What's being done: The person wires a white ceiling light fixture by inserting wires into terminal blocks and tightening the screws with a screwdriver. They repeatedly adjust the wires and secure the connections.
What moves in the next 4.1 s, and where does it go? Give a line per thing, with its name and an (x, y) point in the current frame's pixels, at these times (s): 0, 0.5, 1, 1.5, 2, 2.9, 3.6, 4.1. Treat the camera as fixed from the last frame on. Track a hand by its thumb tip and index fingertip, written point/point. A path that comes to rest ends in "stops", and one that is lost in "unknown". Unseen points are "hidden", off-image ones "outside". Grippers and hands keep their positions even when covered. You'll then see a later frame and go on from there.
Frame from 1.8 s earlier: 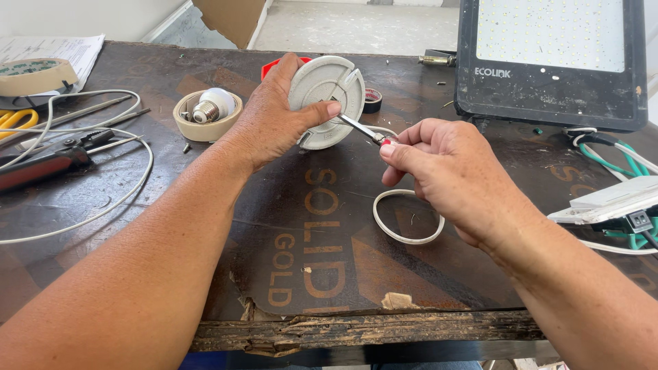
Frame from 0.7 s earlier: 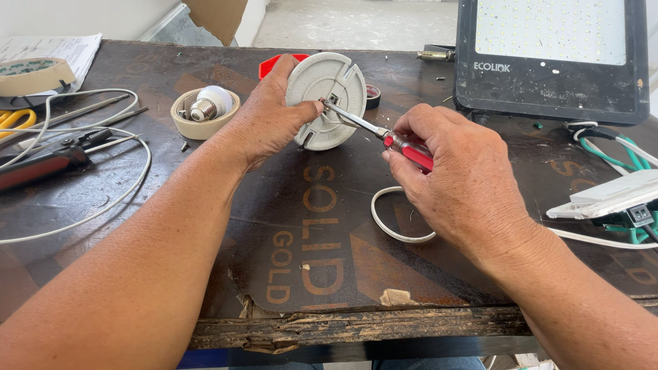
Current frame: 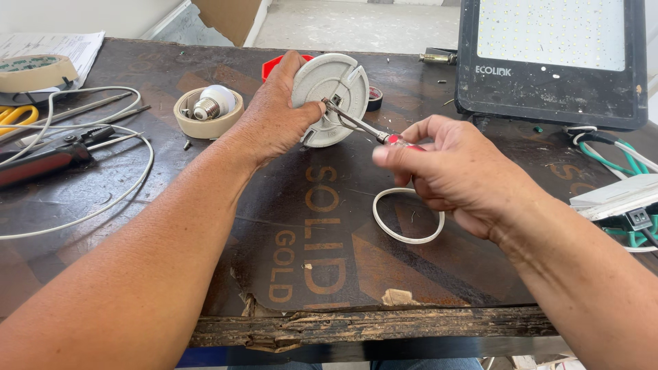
round white ceiling light fixture: (330, 100) (330, 98) (329, 100) (327, 98) (325, 103) (330, 100) (320, 100) (366, 57)
red-handled screwdriver: (388, 139) (378, 133) (391, 130) (381, 134) (383, 128) (395, 125) (422, 87) (441, 41)
flat white electrical cable: (442, 219) (442, 219) (442, 219) (442, 219) (442, 219) (442, 219) (442, 219) (442, 172)
left hand: (324, 108)/(316, 81) (323, 108)/(317, 79) (323, 109)/(315, 82) (315, 107)/(311, 84) (320, 110)/(312, 83) (328, 103)/(323, 70) (311, 92)/(311, 78) (346, 46)/(343, 31)
right hand: (386, 152)/(392, 155) (381, 139)/(391, 161) (387, 147)/(407, 133) (383, 131)/(388, 148) (381, 145)/(394, 135) (390, 142)/(403, 127) (405, 123)/(414, 114) (410, 64)/(419, 70)

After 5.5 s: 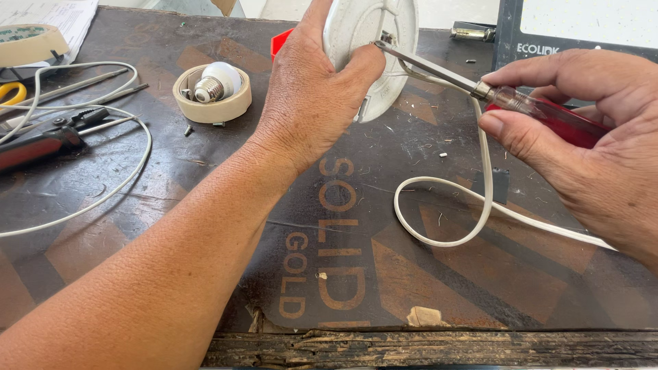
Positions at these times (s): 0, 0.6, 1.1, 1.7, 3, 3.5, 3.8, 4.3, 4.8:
round white ceiling light fixture: (372, 46) (369, 52) (369, 67) (369, 62) (362, 68) (360, 74) (359, 71) (354, 68) (360, 70)
red-handled screwdriver: (491, 95) (490, 95) (465, 111) (497, 89) (451, 123) (455, 115) (452, 118) (465, 102) (455, 108)
flat white electrical cable: (488, 190) (479, 190) (473, 192) (483, 193) (463, 194) (460, 198) (459, 199) (472, 199) (471, 200)
left hand: (373, 53)/outside (370, 62)/(357, 7) (369, 75)/(362, 43) (368, 67)/(363, 37) (358, 78)/(354, 40) (352, 80)/(355, 47) (354, 76)/(355, 44) (351, 72)/(352, 43) (357, 78)/(360, 47)
right hand: (488, 119)/(493, 95) (486, 117)/(492, 96) (465, 137)/(469, 111) (501, 120)/(503, 90) (481, 112)/(447, 146) (466, 137)/(471, 99) (456, 136)/(457, 115) (466, 130)/(465, 87) (454, 133)/(446, 100)

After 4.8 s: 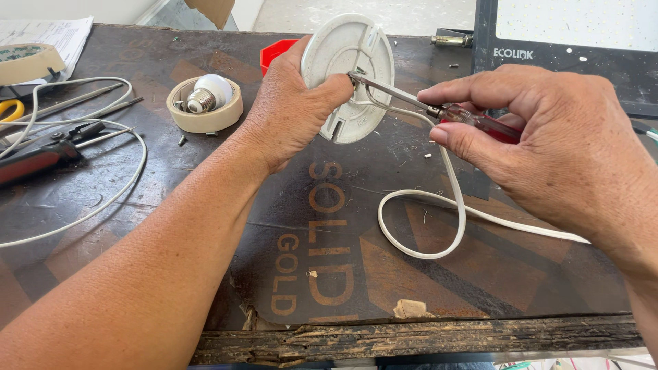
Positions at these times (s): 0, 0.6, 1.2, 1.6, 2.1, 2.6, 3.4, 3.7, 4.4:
round white ceiling light fixture: (349, 78) (346, 81) (353, 67) (356, 67) (353, 69) (344, 83) (352, 91) (358, 93) (348, 97)
red-handled screwdriver: (440, 112) (434, 118) (439, 118) (439, 118) (416, 122) (440, 114) (443, 109) (443, 97) (445, 96)
left hand: (346, 85)/(348, 56) (348, 92)/(342, 52) (354, 94)/(341, 51) (354, 95)/(343, 48) (353, 98)/(342, 52) (349, 92)/(332, 65) (358, 107)/(343, 77) (363, 120)/(351, 86) (353, 110)/(340, 79)
right hand: (440, 136)/(431, 104) (433, 143)/(424, 105) (440, 144)/(436, 108) (440, 144)/(435, 104) (425, 144)/(420, 114) (442, 139)/(436, 103) (441, 130)/(427, 96) (454, 123)/(443, 100) (451, 125)/(440, 96)

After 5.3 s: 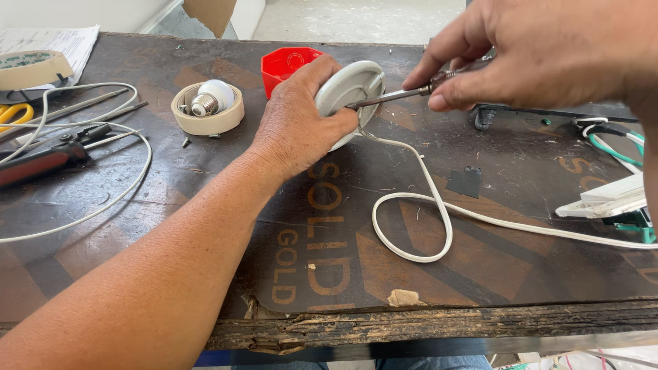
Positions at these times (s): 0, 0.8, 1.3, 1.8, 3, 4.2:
round white ceiling light fixture: (350, 99) (314, 104) stops
red-handled screwdriver: (433, 87) (389, 122) (391, 116) (384, 118) (388, 110) (392, 113)
left hand: (352, 120)/(344, 89) (313, 105)/(314, 83) (312, 106)/(310, 86) (313, 106)/(311, 85) (316, 108)/(310, 73) (317, 110)/(316, 77)
right hand: (435, 106)/(420, 91) (385, 139)/(380, 118) (384, 134)/(379, 107) (382, 133)/(376, 112) (394, 126)/(402, 101) (391, 125)/(419, 122)

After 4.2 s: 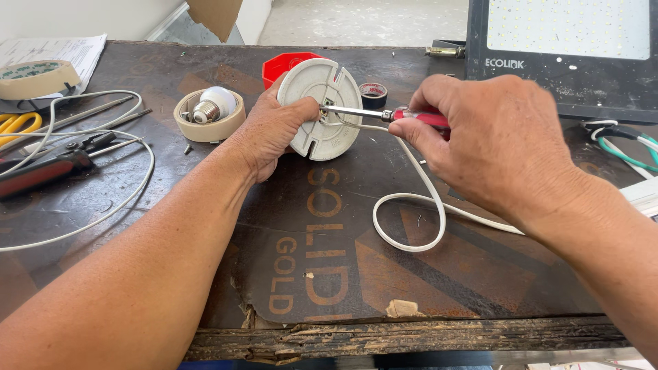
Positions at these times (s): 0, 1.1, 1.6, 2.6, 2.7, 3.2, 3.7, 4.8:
round white ceiling light fixture: (321, 109) (323, 109) (327, 108) (331, 110) (332, 109) stops
red-handled screwdriver: (394, 115) (391, 114) (393, 120) (395, 112) (407, 109) (410, 124) (408, 134) (422, 104)
left hand: (320, 113)/(319, 82) (317, 108)/(319, 85) (327, 112)/(323, 95) (334, 121)/(328, 84) (334, 121)/(328, 84) (331, 113)/(332, 90) (328, 115)/(329, 90) (333, 114)/(337, 88)
right hand: (394, 127)/(422, 124) (394, 128)/(414, 107) (395, 138)/(409, 116) (414, 118)/(429, 103) (412, 124)/(426, 85) (413, 146)/(412, 114) (404, 159)/(411, 123) (423, 123)/(440, 100)

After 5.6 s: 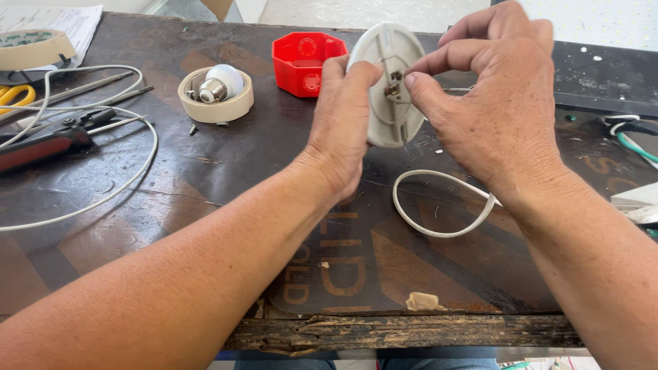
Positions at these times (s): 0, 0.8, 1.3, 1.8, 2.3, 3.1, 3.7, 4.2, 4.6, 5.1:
round white ceiling light fixture: (388, 84) (397, 55) (399, 63) (394, 62) (397, 68) (403, 99) (334, 94) (326, 91) (324, 88) (334, 90)
red-handled screwdriver: hidden (468, 160) (468, 160) (468, 160) (468, 160) (468, 160) (468, 160) (468, 160) (468, 160) (494, 94)
flat white electrical cable: (491, 198) (478, 200) (475, 209) (481, 198) (478, 208) (490, 203) (463, 187) (453, 185) (445, 183) (455, 188)
left hand: (374, 67)/(369, 58) (402, 60)/(382, 41) (411, 73)/(391, 47) (397, 65)/(382, 50) (409, 77)/(389, 55) (407, 113)/(385, 73) (299, 70)/(316, 73) (293, 58)/(316, 75) (288, 49)/(310, 71) (319, 72)/(330, 79)
right hand: (407, 84)/(417, 78) (402, 74)/(416, 81) (399, 88)/(416, 101) (400, 86)/(413, 95) (393, 92)/(415, 100) (412, 109)/(412, 113) (520, 88)/(514, 89) (520, 31)/(472, 81) (429, 135)/(456, 136) (476, 85)/(472, 85)

